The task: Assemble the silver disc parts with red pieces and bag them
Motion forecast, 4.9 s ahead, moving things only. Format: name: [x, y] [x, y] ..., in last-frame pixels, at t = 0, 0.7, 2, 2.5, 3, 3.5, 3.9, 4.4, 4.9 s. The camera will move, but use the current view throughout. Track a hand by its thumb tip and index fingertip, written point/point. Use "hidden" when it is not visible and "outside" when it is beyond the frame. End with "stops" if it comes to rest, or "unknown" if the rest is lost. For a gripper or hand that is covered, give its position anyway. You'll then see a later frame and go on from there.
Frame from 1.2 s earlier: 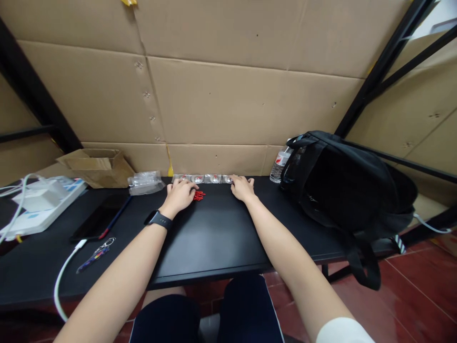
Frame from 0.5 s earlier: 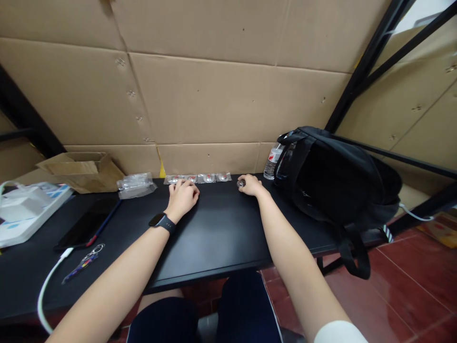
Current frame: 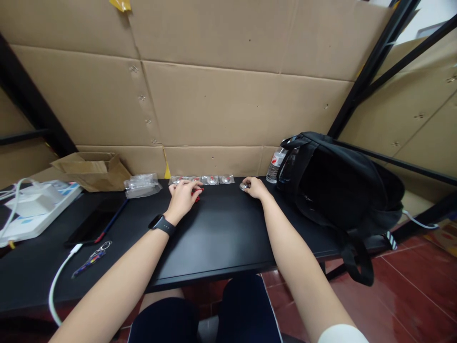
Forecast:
silver disc: [244, 186] [207, 188] [213, 198] [222, 205] stops
silver disc: hidden [243, 186] [243, 186] [244, 186] [244, 187] [245, 187] [238, 181] [211, 187] [205, 189]
small red piece: hidden [204, 187] [212, 197] [225, 202] stops
left hand: [201, 190]/[202, 188] [204, 189]/[205, 189] [214, 201]/[214, 195] [194, 191]/[199, 191] [185, 193]/[187, 193] [182, 196]/[182, 197] [182, 192]/[182, 195] [203, 188]/[205, 188] [204, 188]/[206, 188]
right hand: [246, 190]/[242, 183] [207, 197]/[208, 187] [215, 195]/[214, 197] [233, 192]/[232, 186] [244, 190]/[242, 187] [244, 189]/[244, 186] [237, 186]/[237, 181] [211, 195]/[212, 183] [208, 197]/[211, 188]

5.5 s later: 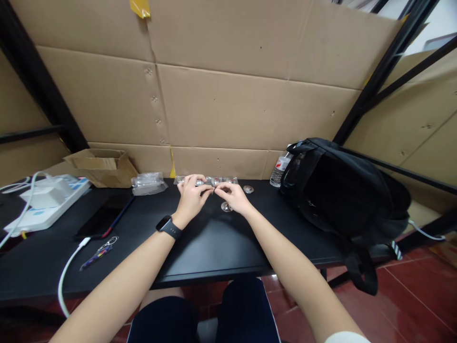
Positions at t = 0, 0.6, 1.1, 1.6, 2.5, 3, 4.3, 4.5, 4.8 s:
silver disc: [226, 207] [226, 207] [226, 207] [226, 207] [226, 207] [217, 210] [216, 188] [228, 183] [231, 183]
silver disc: [216, 190] [215, 195] [218, 200] [224, 208] [227, 206] [229, 208] [221, 189] [230, 186] [233, 186]
small clear plastic bag: hidden hidden hidden [149, 186] [182, 180] [226, 194] stops
small red piece: [214, 190] [215, 195] [214, 202] [220, 202] [229, 202] hidden hidden hidden hidden
left hand: [212, 189]/[213, 191] [215, 202]/[217, 191] [214, 208]/[213, 199] [156, 186]/[153, 181] [182, 178]/[185, 177] [222, 210]/[223, 211] [213, 189]/[214, 185] [217, 192]/[219, 184] [217, 201]/[221, 200]
right hand: [215, 191]/[216, 193] [216, 196]/[217, 198] [219, 200]/[219, 202] [220, 204]/[220, 204] [228, 210]/[226, 204] [233, 207]/[230, 208] [221, 188]/[220, 181] [230, 182]/[230, 175] [231, 183]/[232, 178]

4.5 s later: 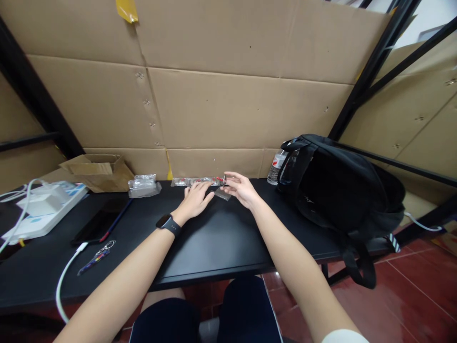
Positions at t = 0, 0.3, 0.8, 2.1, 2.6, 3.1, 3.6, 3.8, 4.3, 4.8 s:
silver disc: [224, 183] [227, 183] [225, 191] [228, 198] [223, 199] [222, 197] [222, 201] [222, 201] [217, 198] [227, 185]
silver disc: [225, 186] [228, 186] [227, 194] [230, 199] [224, 201] [222, 197] [223, 201] [223, 201] [219, 198] [229, 185]
small clear plastic bag: [223, 194] [219, 194] [225, 204] [223, 199] [223, 200] [221, 195] [222, 200] [222, 200] [217, 198] [227, 184]
left hand: [212, 192]/[215, 184] [214, 202]/[217, 200] [215, 216]/[218, 213] [222, 218]/[231, 212] [212, 207]/[221, 201] [213, 200]/[212, 197] [216, 201]/[219, 201] [218, 206]/[219, 203] [212, 195]/[212, 198] [207, 195]/[209, 190]
right hand: [225, 181]/[225, 174] [227, 182]/[228, 177] [221, 195]/[221, 186] [228, 202]/[229, 194] [231, 195]/[228, 194] [229, 198]/[230, 196] [232, 199]/[226, 199] [234, 203]/[225, 201] [220, 200]/[222, 198] [231, 187]/[234, 185]

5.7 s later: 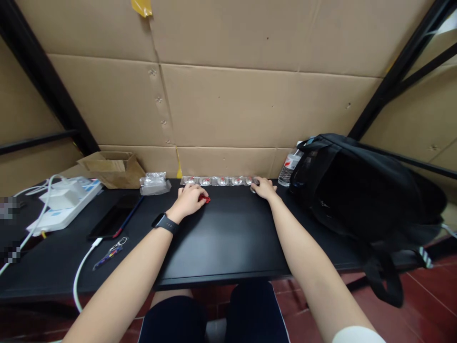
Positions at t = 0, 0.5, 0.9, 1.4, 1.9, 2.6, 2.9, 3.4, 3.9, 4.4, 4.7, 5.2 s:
silver disc: [254, 189] [255, 190] [254, 198] [245, 194] [243, 195] [235, 193] [229, 193] [222, 192] [220, 192] [219, 192] [221, 192] [224, 192]
small red piece: hidden hidden hidden hidden [206, 202] [220, 196] [221, 194] [220, 192] [219, 191] [218, 191] [220, 192] [224, 192]
left hand: [205, 199]/[206, 198] [206, 202]/[207, 197] [206, 198]/[206, 201] [205, 203]/[205, 201] [205, 203]/[205, 204] [217, 197]/[219, 198] [219, 193]/[219, 196] [218, 191]/[218, 192] [218, 191]/[218, 192] [216, 190]/[217, 191] [217, 191]/[218, 192] [220, 192]/[221, 193]
right hand: [252, 185]/[254, 181] [253, 196]/[254, 187] [255, 204]/[252, 194] [247, 201]/[245, 192] [244, 202]/[241, 192] [237, 202]/[234, 190] [229, 200]/[227, 187] [221, 201]/[222, 186] [220, 201]/[224, 188] [220, 196]/[222, 192] [222, 193]/[222, 194] [223, 194]/[223, 197]

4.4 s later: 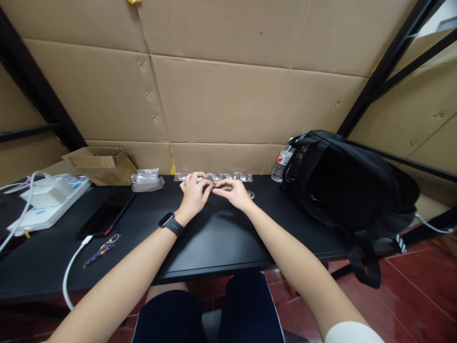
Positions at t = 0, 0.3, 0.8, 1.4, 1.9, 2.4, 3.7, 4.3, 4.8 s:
silver disc: [214, 187] [216, 187] [218, 187] [220, 189] [226, 203] stops
silver disc: hidden hidden hidden hidden hidden [247, 193] [218, 183] stops
small red piece: [212, 186] [214, 187] [218, 187] [216, 191] [229, 200] stops
left hand: [210, 186]/[211, 187] [211, 186]/[212, 188] [215, 188]/[215, 189] [216, 197]/[216, 186] [201, 204]/[204, 197] [203, 197]/[203, 200] [211, 186]/[211, 186] stops
right hand: [214, 192]/[216, 188] [216, 188]/[216, 189] [218, 190]/[217, 192] [219, 190]/[219, 194] [229, 199]/[230, 199] [248, 201]/[243, 192] [220, 191]/[219, 180] [213, 193]/[216, 181] [216, 185]/[216, 188]

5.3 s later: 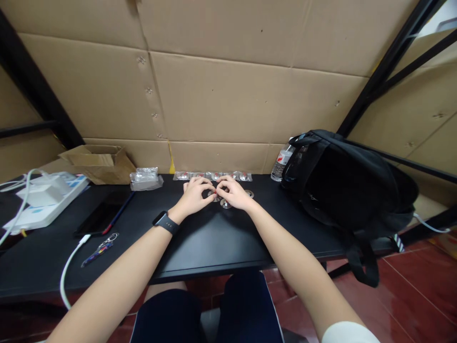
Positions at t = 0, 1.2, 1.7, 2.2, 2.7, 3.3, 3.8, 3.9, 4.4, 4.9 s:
silver disc: [225, 203] [218, 191] [215, 188] [223, 184] [239, 177] [239, 192] [235, 197] [233, 196] [226, 198] [225, 198]
silver disc: [216, 196] [214, 188] [213, 188] [223, 183] [238, 176] [239, 190] [234, 196] [232, 195] [226, 197] [224, 197]
small clear plastic bag: hidden hidden hidden [148, 180] [223, 189] [221, 193] [222, 195] [222, 195] [222, 195] [225, 197]
left hand: [216, 194]/[215, 192] [212, 187]/[211, 188] [211, 187]/[210, 185] [175, 189]/[167, 190] [216, 205]/[226, 200] [226, 211]/[230, 205] [221, 213]/[231, 208] [221, 213]/[231, 208] [221, 213]/[231, 209] [212, 203]/[226, 194]
right hand: [216, 191]/[217, 194] [216, 189]/[218, 189] [217, 189]/[214, 181] [222, 184]/[222, 177] [235, 177]/[236, 168] [238, 202]/[237, 193] [232, 208]/[234, 200] [233, 208]/[232, 199] [227, 199]/[228, 189] [231, 189]/[228, 187]

